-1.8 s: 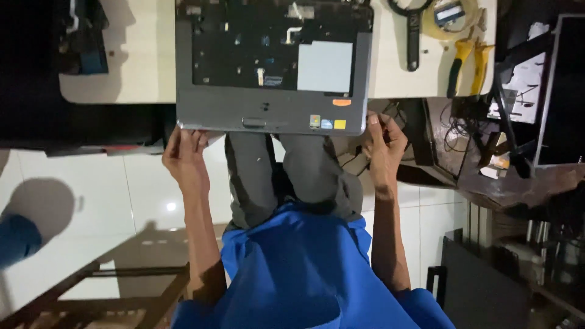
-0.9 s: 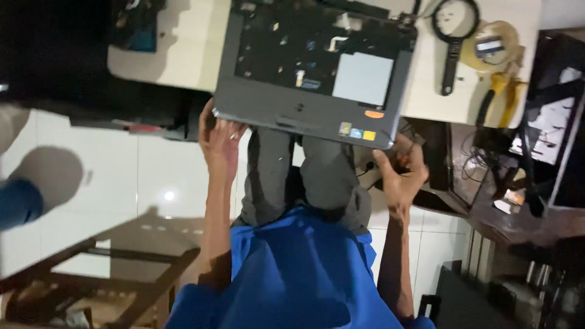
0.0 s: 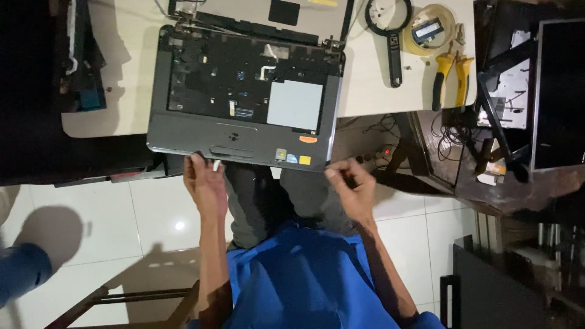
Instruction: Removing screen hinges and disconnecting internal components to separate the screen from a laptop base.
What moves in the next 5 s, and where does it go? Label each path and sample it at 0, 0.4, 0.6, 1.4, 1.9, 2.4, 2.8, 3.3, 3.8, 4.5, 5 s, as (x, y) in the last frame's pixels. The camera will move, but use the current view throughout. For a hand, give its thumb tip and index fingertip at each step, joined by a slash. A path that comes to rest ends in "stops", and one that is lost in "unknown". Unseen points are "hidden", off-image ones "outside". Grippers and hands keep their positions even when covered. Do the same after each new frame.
gray laptop base: (245, 99) (247, 99) (249, 99) (248, 100) (248, 100) (247, 101) (247, 109) (246, 109) (246, 110) (249, 107) (250, 101)
laptop screen lid: (263, 15) (268, 14) (268, 16) (265, 16) (265, 14) hidden hidden hidden hidden hidden (297, 34)
small orange-handled screwdriver: (351, 175) (352, 169) (348, 172) (348, 171) (341, 168) (335, 165) (338, 166) (338, 166) (336, 169) (337, 173) hidden
metal hinge with long bracket: (344, 29) (345, 31) (348, 33) (347, 35) (347, 32) hidden hidden hidden hidden hidden (340, 42)
left hand: (193, 158)/(194, 157) (196, 159)/(195, 153) (199, 163)/(168, 161) (274, 172)/(274, 130) (273, 172)/(274, 128) (272, 176)/(274, 130) (298, 176)/(304, 131) (306, 177)/(295, 134) (310, 177)/(292, 137) (300, 173)/(300, 142) (289, 172)/(293, 140)
right hand: (325, 169)/(329, 169) (322, 171)/(337, 155) (316, 173)/(332, 154) (316, 176)/(333, 147) (316, 176)/(332, 146) (315, 176)/(331, 146) (316, 175)/(331, 145) (316, 176)/(330, 145) (315, 177)/(327, 145) (317, 172)/(327, 143) (320, 176)/(327, 144)

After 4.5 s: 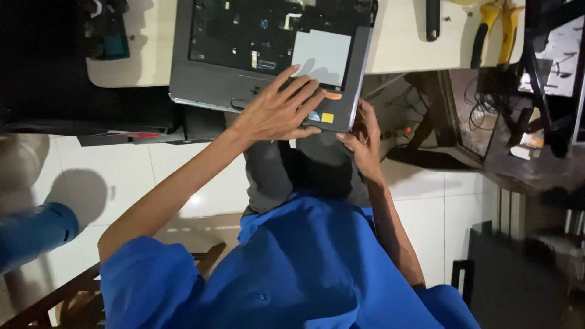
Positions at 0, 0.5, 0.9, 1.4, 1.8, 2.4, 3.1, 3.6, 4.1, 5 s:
gray laptop base: (272, 57) (273, 50) (273, 53) (273, 55) (273, 57) (274, 51) (268, 56) (259, 60) (260, 51) (268, 66)
small orange-handled screwdriver: (360, 133) hidden hidden hidden hidden hidden (369, 132) (382, 138) (392, 83) outside
left hand: (321, 129)/(324, 95) (310, 129)/(316, 93) (311, 128)/(318, 96) (312, 127)/(318, 96) (312, 127)/(318, 97) (312, 127)/(316, 97) (312, 128)/(316, 98) (321, 122)/(322, 89) (323, 106)/(324, 73) (307, 143)/(316, 110)
right hand: (339, 131)/(351, 100) (341, 135)/(351, 101) (342, 135)/(352, 102) (341, 134)/(350, 103) (341, 134)/(350, 105) (342, 134)/(351, 103) (337, 134)/(366, 111) (352, 122)/(356, 102) (391, 109)/(390, 78) (389, 2)/(377, 6)

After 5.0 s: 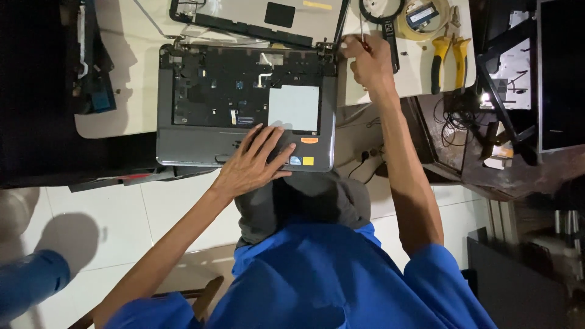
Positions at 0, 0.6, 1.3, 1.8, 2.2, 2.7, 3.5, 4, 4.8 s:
gray laptop base: (247, 108) (246, 107) (239, 98) stops
small orange-handled screwdriver: (365, 42) (357, 35) (339, 39) (335, 39) (332, 36) (332, 31) (331, 33) (330, 34) (369, 34)
metal hinge with long bracket: (338, 29) (336, 33) (326, 50) (322, 52) (321, 55) (320, 55) (321, 57) (322, 55) (337, 37)
metal hinge with long bracket: (151, 20) (165, 14) stops
left hand: (290, 175)/(294, 144) (286, 176)/(293, 146) (269, 173)/(279, 144) (266, 172)/(278, 145) (267, 172)/(278, 144) (266, 171)/(276, 146) (269, 173)/(278, 147) stops
right hand: (350, 46)/(341, 49) (335, 41)/(345, 48) (335, 50)/(354, 59) (320, 55)/(321, 48) (315, 45)/(325, 56) (322, 45)/(337, 57) (322, 47)/(320, 45) (316, 62)/(324, 51) (343, 22)/(347, 12)

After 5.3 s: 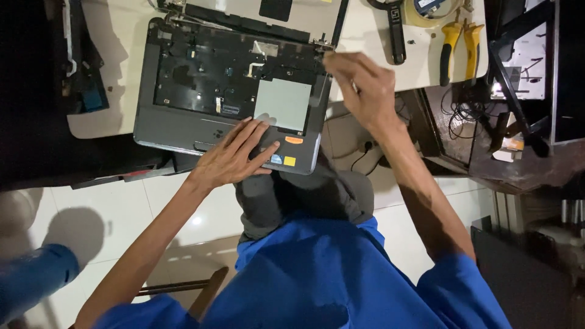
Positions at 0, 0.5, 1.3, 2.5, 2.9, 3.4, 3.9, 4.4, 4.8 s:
gray laptop base: (234, 95) (238, 95) (234, 97) (243, 94) (249, 99) (244, 99) stops
laptop screen lid: (256, 13) (256, 13) outside outside stops
small orange-handled screwdriver: hidden hidden hidden (336, 27) outside hidden hidden hidden hidden
metal hinge with long bracket: (326, 57) (321, 101) (331, 102) stops
metal hinge with long bracket: (157, 8) (157, 8) outside (83, 14) stops
silver display ribbon cable: (215, 25) (215, 25) (215, 25) (215, 25) (215, 25) (194, 27) (193, 28) (180, 18) outside
right hand: (332, 66)/(329, 66) (336, 90)/(323, 86) outside (317, 33)/(329, 40) (296, 13)/(302, 18) (196, 38)/(202, 26) (206, 34)/(226, 33) (199, 22)/(192, 6) (173, 4)/(191, 4)

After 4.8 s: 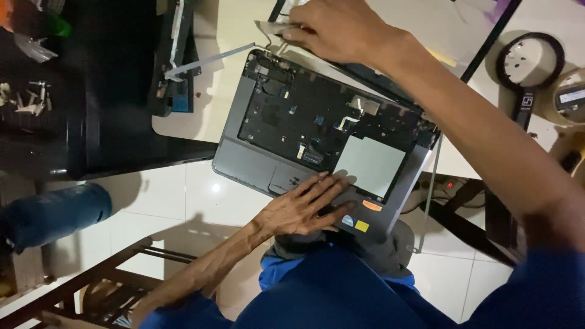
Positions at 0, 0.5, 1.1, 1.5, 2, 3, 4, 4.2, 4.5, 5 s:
gray laptop base: (324, 144) (326, 143) (324, 143) (323, 145) (317, 145) (303, 157) (302, 161) (301, 161) (302, 162) (309, 160)
laptop screen lid: (407, 32) (407, 32) (407, 32) (386, 47) (386, 42) (426, 64) (400, 59) (400, 60) (405, 59) (407, 58)
small orange-handled screwdriver: hidden (337, 59) (474, 54) (476, 86) (469, 88) (494, 121) (510, 124) (510, 125) (512, 125) (502, 119)
metal hinge with long bracket: (431, 190) (431, 190) (431, 190) (431, 190) (431, 190) (404, 219) (401, 225) (400, 226) (401, 226) (406, 221)
metal hinge with long bracket: (212, 59) (212, 59) (212, 59) (212, 59) (212, 59) (182, 135) (180, 141) (179, 141) (179, 143) (181, 136)
silver display ribbon cable: (279, 29) (320, 63) (345, 56) (345, 56) (345, 56) (306, 76) (294, 101) (293, 101) (293, 102) (302, 99)
left hand: (338, 229)/(354, 203) (336, 227)/(354, 204) (337, 230)/(354, 205) (339, 229)/(358, 206) (340, 229)/(358, 205) (331, 224)/(345, 215) stops
right hand: (289, 36)/(306, 39) (343, 70)/(356, 72) (454, 65)/(464, 66) (451, 92)/(489, 115) (456, 91)/(481, 112) (482, 113)/(485, 106) (485, 125)/(490, 116) (485, 126)/(490, 117) (489, 126)/(493, 116) (483, 120)/(485, 110)

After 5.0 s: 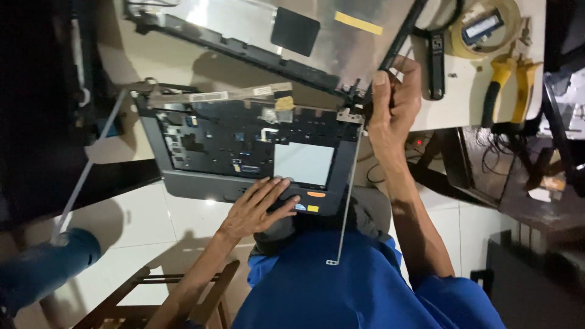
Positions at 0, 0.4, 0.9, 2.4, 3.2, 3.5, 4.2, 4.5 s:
gray laptop base: (254, 154) (258, 152) (259, 150) (251, 147) (247, 153) stops
laptop screen lid: (288, 32) (295, 22) (299, 21) (305, 77) stops
small orange-handled screwdriver: (399, 69) (394, 69) (389, 61) (390, 84) (392, 102) (400, 141) (391, 140) (391, 152)
metal hinge with long bracket: (350, 190) (353, 184) (355, 178) (355, 159) (357, 157) (353, 160) stops
metal hinge with long bracket: (90, 163) (91, 155) (91, 140) (89, 115) hidden hidden hidden hidden
silver display ribbon cable: (221, 95) (228, 91) (229, 87) (241, 86) (240, 91) stops
left hand: (294, 209)/(298, 197) (297, 214)/(300, 199) (297, 220)/(299, 201) (297, 222)/(301, 200) (301, 224)/(300, 202) (297, 227)/(301, 201) stops
right hand: (381, 76)/(385, 65) (385, 72)/(384, 59) (380, 69)/(378, 58) (374, 76)/(368, 63) (357, 87)/(356, 86) (380, 125)/(379, 127) (369, 129)/(364, 125) (366, 140)/(364, 136)

